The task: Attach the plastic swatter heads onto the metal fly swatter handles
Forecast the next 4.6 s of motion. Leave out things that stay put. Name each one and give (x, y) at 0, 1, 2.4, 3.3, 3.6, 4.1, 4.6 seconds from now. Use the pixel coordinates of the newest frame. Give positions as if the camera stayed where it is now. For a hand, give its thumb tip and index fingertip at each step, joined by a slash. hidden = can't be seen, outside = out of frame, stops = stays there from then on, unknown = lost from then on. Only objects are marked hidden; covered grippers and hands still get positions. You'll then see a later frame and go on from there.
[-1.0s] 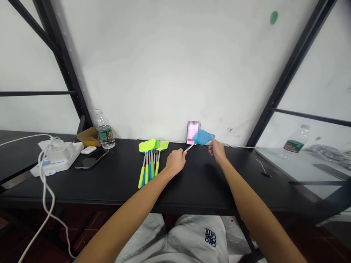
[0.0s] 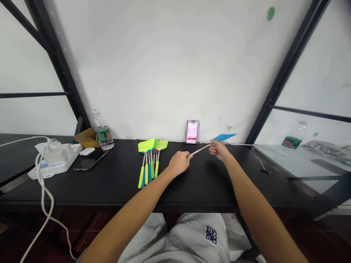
blue fly swatter: (207, 146) (206, 147) hidden (221, 152) stops
metal handle with yellow grip: (157, 166) (157, 166) (157, 166) (166, 171) (168, 172) (168, 173) hidden
left hand: (192, 156)/(190, 160) (189, 157)/(187, 161) (181, 154)/(178, 154) (167, 158)/(165, 156) (167, 156)/(167, 154) (168, 159)/(168, 153) unknown

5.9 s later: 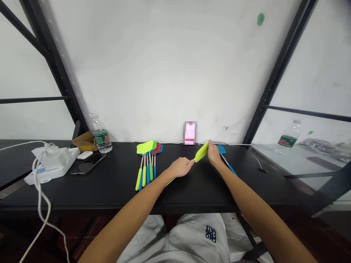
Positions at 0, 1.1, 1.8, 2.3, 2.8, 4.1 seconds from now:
neon yellow swatter head: (201, 152) (201, 158) stops
metal handle with yellow grip: (181, 172) (186, 166) (187, 161) (189, 160) (190, 156) (193, 153)
left hand: (196, 160)/(188, 172) (193, 164)/(187, 171) (191, 162)/(187, 166) (191, 162)/(187, 165) (190, 159)/(187, 162) (192, 154)/(189, 160)

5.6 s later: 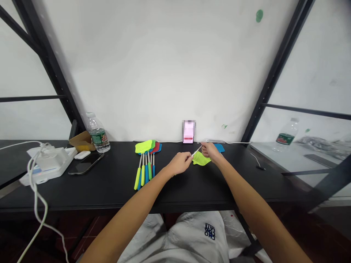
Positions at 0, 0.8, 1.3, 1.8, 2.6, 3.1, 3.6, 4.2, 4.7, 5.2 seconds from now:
metal handle with yellow grip: (194, 153) (194, 154) (194, 154) (194, 154) (189, 155) (185, 156) (189, 154) (199, 148) (192, 157) (192, 156)
left hand: (193, 157)/(190, 163) (192, 158)/(188, 164) (192, 158)/(188, 163) (191, 158)/(187, 163) (189, 158)/(185, 162) (188, 156)/(184, 160) (190, 156)/(187, 159) (187, 163)/(181, 161) (185, 163)/(182, 164) (185, 161)/(183, 163)
right hand: (200, 143)/(206, 147) (210, 139)/(213, 145) unknown

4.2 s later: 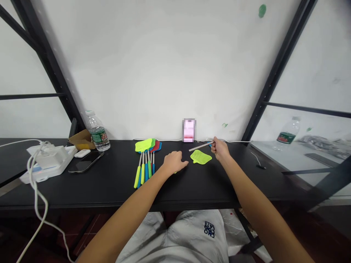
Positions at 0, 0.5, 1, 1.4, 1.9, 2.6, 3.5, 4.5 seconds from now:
metal handle with yellow grip: (199, 147) (192, 156) (192, 155) (192, 156) (190, 155) (183, 163) (182, 160) (183, 159)
left hand: (187, 162)/(181, 160) (184, 162)/(182, 162) (185, 160)/(183, 161) (189, 158)/(188, 160) (187, 157)/(186, 159) (185, 164)/(175, 168) stops
right hand: (213, 136)/(214, 141) (208, 136)/(209, 143) (209, 136)/(209, 143) (206, 141)/(207, 145) (201, 141)/(201, 148) (202, 154)/(208, 155) (203, 153)/(208, 155) (204, 147)/(208, 153)

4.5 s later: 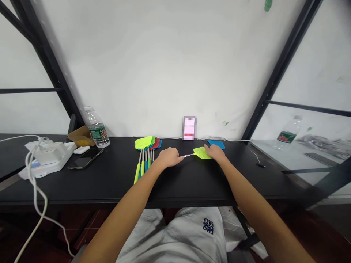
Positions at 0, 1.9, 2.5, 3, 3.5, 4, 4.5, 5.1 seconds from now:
neon yellow swatter head: (201, 153) (192, 123) (207, 128) (213, 138) (210, 145) (207, 145) (211, 144) (211, 144)
metal handle with yellow grip: (183, 156) (180, 149) (194, 158) (219, 164) (222, 167) stops
blue fly swatter: (154, 155) (154, 155) (154, 155) (154, 155) (154, 155) (154, 155) (164, 146) (157, 155)
left hand: (185, 158)/(176, 163) (184, 146)/(183, 153) (195, 159)/(192, 162) (175, 153)/(171, 151) (169, 154)/(160, 151) (170, 154)/(160, 151) (161, 154)/(159, 150) (161, 152)/(158, 146)
right hand: (204, 145)/(208, 151) (192, 142)/(192, 150) (201, 137)/(200, 146) (212, 147)/(216, 152) (213, 152)/(217, 150) (212, 152)/(215, 151) stops

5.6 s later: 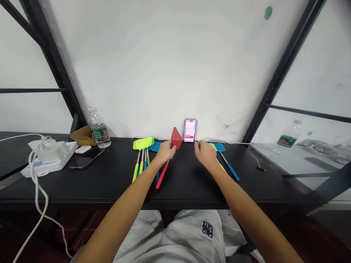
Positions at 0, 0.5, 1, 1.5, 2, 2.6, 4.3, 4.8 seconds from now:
red swatter head: (176, 138) (190, 150) (194, 153) (194, 153) (195, 153) (196, 152) (195, 157) (195, 157)
metal handle with red grip: (164, 171) (168, 178) (170, 177) (171, 177) (173, 175) (188, 160) (188, 153) (188, 153)
left hand: (175, 146)/(176, 148) (191, 156)/(188, 162) (190, 164)/(191, 166) (190, 163)/(188, 166) (190, 162)/(188, 166) (193, 159)/(186, 165) (189, 155)/(188, 161) (188, 154)/(188, 159)

